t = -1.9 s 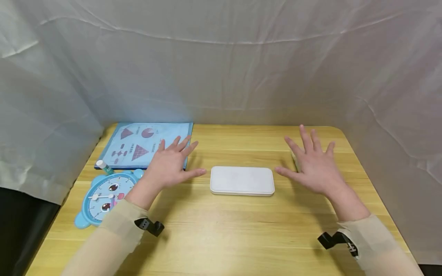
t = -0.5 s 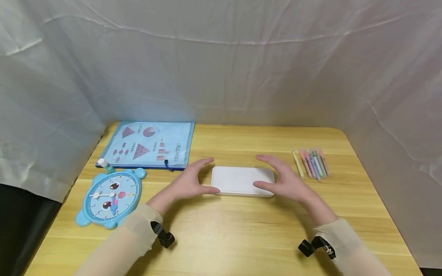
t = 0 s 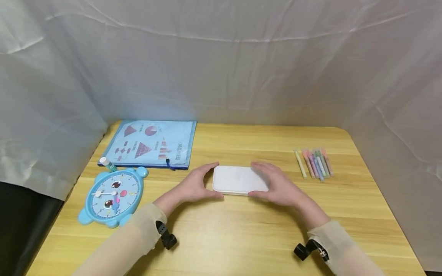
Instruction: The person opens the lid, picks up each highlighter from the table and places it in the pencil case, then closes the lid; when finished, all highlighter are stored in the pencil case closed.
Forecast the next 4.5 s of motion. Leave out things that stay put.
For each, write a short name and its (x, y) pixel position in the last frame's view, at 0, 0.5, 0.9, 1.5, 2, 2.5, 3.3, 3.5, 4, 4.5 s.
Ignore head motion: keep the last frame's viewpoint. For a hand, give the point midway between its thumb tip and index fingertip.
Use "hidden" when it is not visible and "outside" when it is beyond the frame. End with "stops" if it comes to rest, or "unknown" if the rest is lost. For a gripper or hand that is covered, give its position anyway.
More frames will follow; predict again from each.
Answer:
right hand: (251, 179) (248, 181) (247, 182) (247, 180) (248, 178) (257, 172) (264, 171) (266, 167) (267, 158) (268, 155)

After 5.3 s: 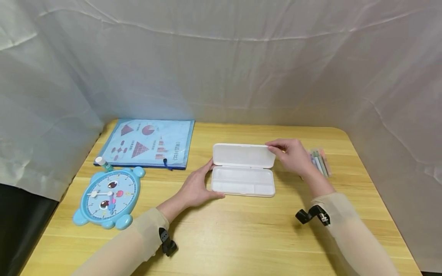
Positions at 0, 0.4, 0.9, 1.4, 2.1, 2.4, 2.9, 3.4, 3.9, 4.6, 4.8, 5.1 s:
right hand: (268, 147) (267, 144) (267, 144) (267, 145) (267, 146) (268, 146) (268, 146) (267, 146) (276, 143) (299, 153) (300, 159) (301, 166)

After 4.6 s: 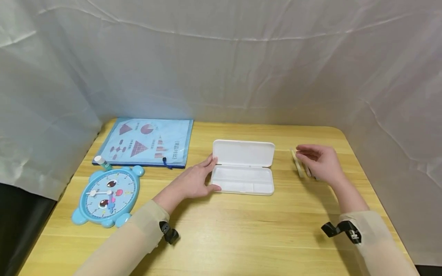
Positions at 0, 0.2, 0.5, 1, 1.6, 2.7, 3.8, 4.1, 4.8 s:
yellow highlighter: (297, 163) (297, 163) (297, 163) (295, 163) (289, 163) (287, 142) (245, 164) (239, 170) (238, 177)
right hand: (297, 152) (299, 158) (300, 165) (298, 170) (295, 170) (294, 151) (253, 167) (250, 172) (248, 176)

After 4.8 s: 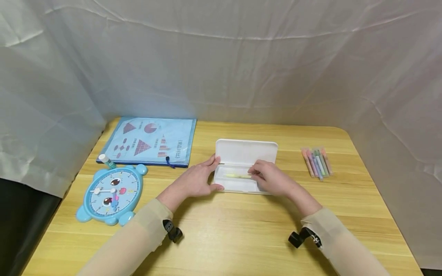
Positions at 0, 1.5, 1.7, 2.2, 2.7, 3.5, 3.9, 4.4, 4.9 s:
orange highlighter: (307, 163) (307, 163) (307, 163) (307, 163) (308, 162) (299, 159) (300, 150) (288, 142) (265, 149)
right hand: (251, 176) (294, 158) (302, 155) (314, 165) (309, 169) (306, 166) (306, 157) (295, 151) (275, 156)

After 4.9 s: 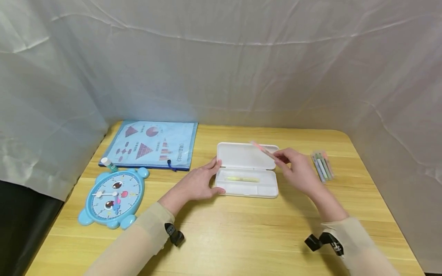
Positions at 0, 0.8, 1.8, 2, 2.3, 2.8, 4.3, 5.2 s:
orange highlighter: (266, 152) (244, 171) (242, 177) stops
pink highlighter: (309, 166) (309, 166) (309, 166) (309, 166) (309, 166) (309, 166) (307, 168) (300, 160)
right hand: (275, 159) (253, 174) (252, 178) (252, 178) (252, 177) (267, 171) (310, 176) (307, 166)

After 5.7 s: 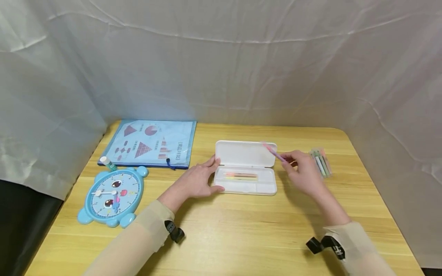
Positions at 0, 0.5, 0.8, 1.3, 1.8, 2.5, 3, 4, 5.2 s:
pink highlighter: (276, 154) (250, 165) (243, 169) stops
right hand: (282, 160) (258, 168) (251, 171) (249, 173) (250, 173) (250, 174) (266, 165) (318, 163) (316, 173)

